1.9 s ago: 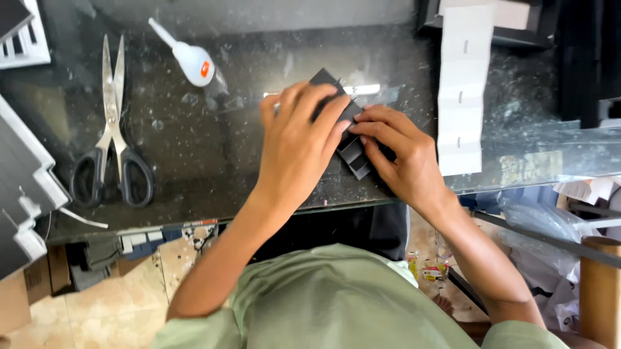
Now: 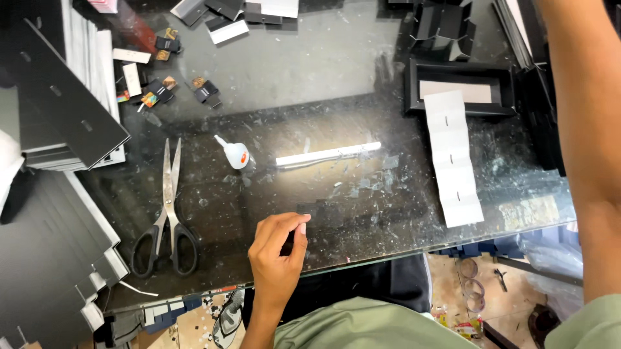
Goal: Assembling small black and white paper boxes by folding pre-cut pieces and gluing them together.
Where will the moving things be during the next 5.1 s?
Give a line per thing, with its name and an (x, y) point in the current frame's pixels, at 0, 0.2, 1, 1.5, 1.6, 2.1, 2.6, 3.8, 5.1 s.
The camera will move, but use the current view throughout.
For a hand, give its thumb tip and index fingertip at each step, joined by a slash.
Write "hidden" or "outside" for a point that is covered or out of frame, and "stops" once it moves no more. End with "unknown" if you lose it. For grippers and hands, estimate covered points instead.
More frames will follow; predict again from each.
black and white slotted paper strip: (451, 158) (451, 158) (412, 134) (370, 141) (363, 146) (349, 188) (366, 160) (364, 129) (365, 127)
small plastic glue bottle with orange label: (236, 154) (236, 154) (236, 154) (236, 154) (236, 154) (236, 154) (236, 155) (281, 153) (284, 152)
left hand: (300, 225)/(308, 219) (300, 226)/(308, 219) (280, 209)/(277, 193) (335, 206)/(340, 194) (333, 203)/(339, 194) (329, 205)/(330, 201) (253, 161)/(225, 143) (281, 146)/(278, 150) (291, 146)/(280, 148)

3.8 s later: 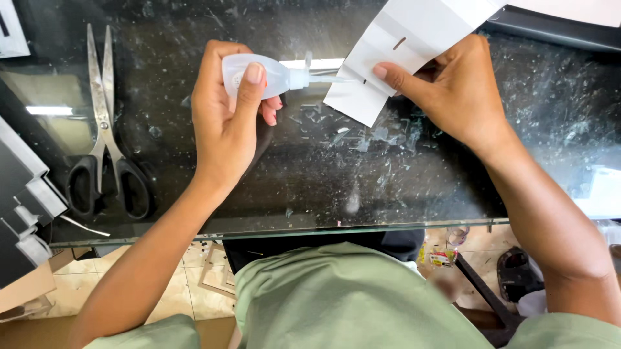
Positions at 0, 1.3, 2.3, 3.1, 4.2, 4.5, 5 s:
black and white slotted paper strip: (400, 46) (402, 37) (401, 37) (404, 35) (400, 41) (328, 150) (325, 147)
small plastic glue bottle with orange label: (260, 77) (266, 75) (266, 77) (296, 91) (232, 47) (214, 26) (220, 27)
left hand: (256, 67)/(255, 70) (275, 66)/(260, 66) (276, 66)/(262, 69) (305, 90)/(290, 84) (252, 54)/(225, 40) (232, 25)/(207, 7) (226, 67)/(146, 20)
right hand: (378, 70)/(388, 58) (382, 69)/(387, 64) (381, 69)/(386, 62) (380, 68)/(384, 57) (376, 75)/(390, 57) (395, 121)/(360, 97) (372, 129)/(357, 106)

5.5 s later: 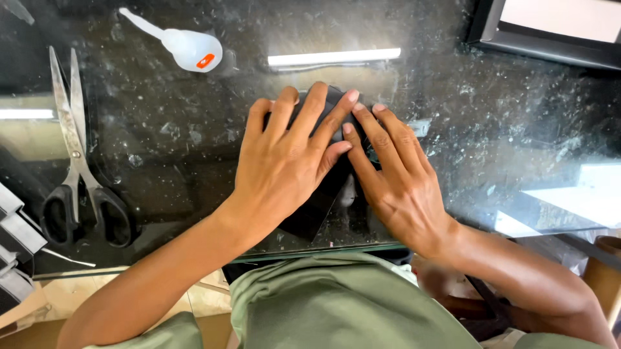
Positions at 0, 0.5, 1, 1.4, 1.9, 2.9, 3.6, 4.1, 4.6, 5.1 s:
black and white slotted paper strip: (327, 179) (331, 172) (333, 185) (340, 187) (352, 181) (444, 172) (380, 236) (355, 214) (337, 188) (344, 113)
left hand: (348, 139)/(350, 91) (351, 142)/(329, 87) (341, 148)/(345, 110) (332, 137)/(329, 99) (326, 128)/(330, 99) (323, 212)/(315, 192) (326, 199)/(341, 189) (362, 183)/(358, 184) (378, 127)/(369, 138) (328, 174)/(336, 168)
right hand: (358, 155)/(350, 131) (365, 156)/(363, 130) (394, 147)/(363, 125) (381, 143)/(370, 144) (408, 147)/(366, 117) (395, 203)/(375, 177) (444, 303)/(430, 265) (363, 200)/(351, 174) (375, 162)/(362, 109) (386, 92)/(370, 67)

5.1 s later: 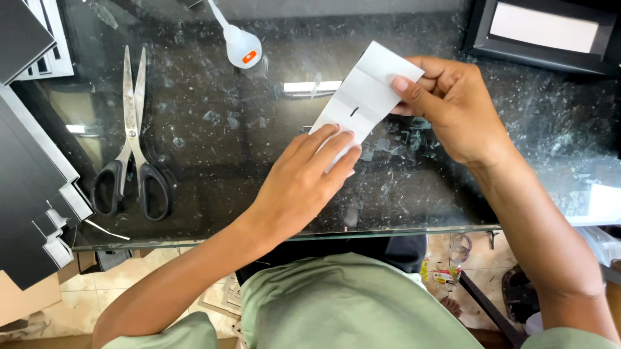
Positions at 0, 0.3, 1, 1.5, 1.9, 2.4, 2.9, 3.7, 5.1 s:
black and white slotted paper strip: (361, 102) (364, 100) (359, 96) (330, 123) (347, 110) (376, 79) (364, 91) stops
small plastic glue bottle with orange label: (243, 47) (243, 47) (243, 47) (243, 47) (251, 49) (288, 49) (290, 55) (289, 60) (299, 64)
left hand: (346, 155)/(354, 146) (362, 144)/(358, 85) (343, 151)/(359, 127) (258, 112)/(263, 112) (260, 54)/(251, 39) (289, 45)/(289, 39) (297, 36)/(288, 48) (303, 42)/(289, 50) (310, 49)/(294, 51)
right hand: (396, 84)/(382, 67) (387, 93)/(371, 83) (394, 92)/(383, 74) (358, 117)/(354, 87) (378, 91)/(371, 76) (414, 57)/(418, 37) (403, 66)/(403, 46) stops

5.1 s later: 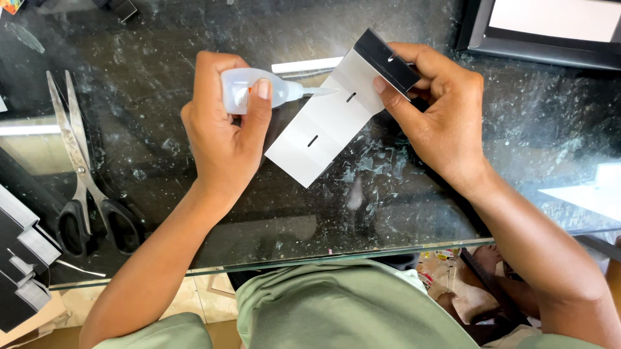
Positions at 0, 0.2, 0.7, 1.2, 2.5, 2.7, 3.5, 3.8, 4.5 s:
black and white slotted paper strip: (340, 109) (341, 108) (341, 108) (342, 109) (320, 161) (322, 160) (330, 166) (335, 164) (336, 168)
small plastic glue bottle with orange label: (256, 91) (248, 92) (286, 110) (238, 94) (197, 54) stops
left hand: (261, 82)/(247, 78) (255, 85)/(242, 82) (295, 109)/(278, 102) (239, 90)/(238, 80) (333, 167)/(334, 117) (333, 166)/(329, 113) (344, 176)/(331, 113) (338, 173)/(319, 114) (340, 176)/(323, 117)
right hand: (380, 79)/(380, 53) (380, 79)/(380, 52) (380, 80)/(380, 56) (379, 80)/(379, 54) (346, 167)/(331, 141) (350, 164)/(332, 143) (359, 164)/(338, 146) (372, 162)/(352, 141) (373, 167)/(355, 138)

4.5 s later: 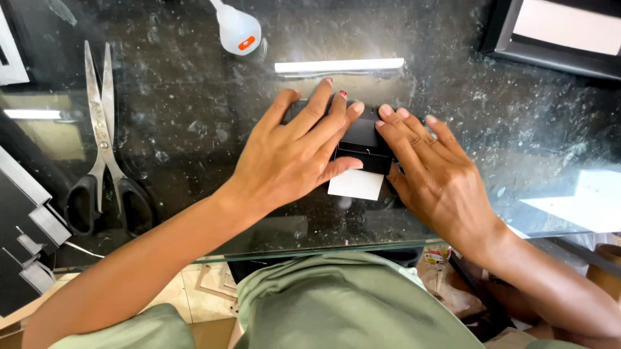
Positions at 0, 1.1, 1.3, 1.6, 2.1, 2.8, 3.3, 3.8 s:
black and white slotted paper strip: (361, 155) (369, 130) (361, 155) (377, 140) (376, 126) (381, 124) (378, 121) (377, 128)
left hand: (367, 162)/(353, 102) (334, 194)/(330, 153) (342, 186)/(354, 181) (332, 182)/(339, 180) (330, 171)/(354, 153) (330, 174)/(359, 145) stops
right hand: (395, 157)/(381, 127) (400, 118)/(392, 106) (406, 132)/(404, 128) (410, 132)/(412, 131) (410, 110)/(392, 93) (415, 106)/(401, 83) (412, 95)/(412, 84) (402, 94)/(438, 91)

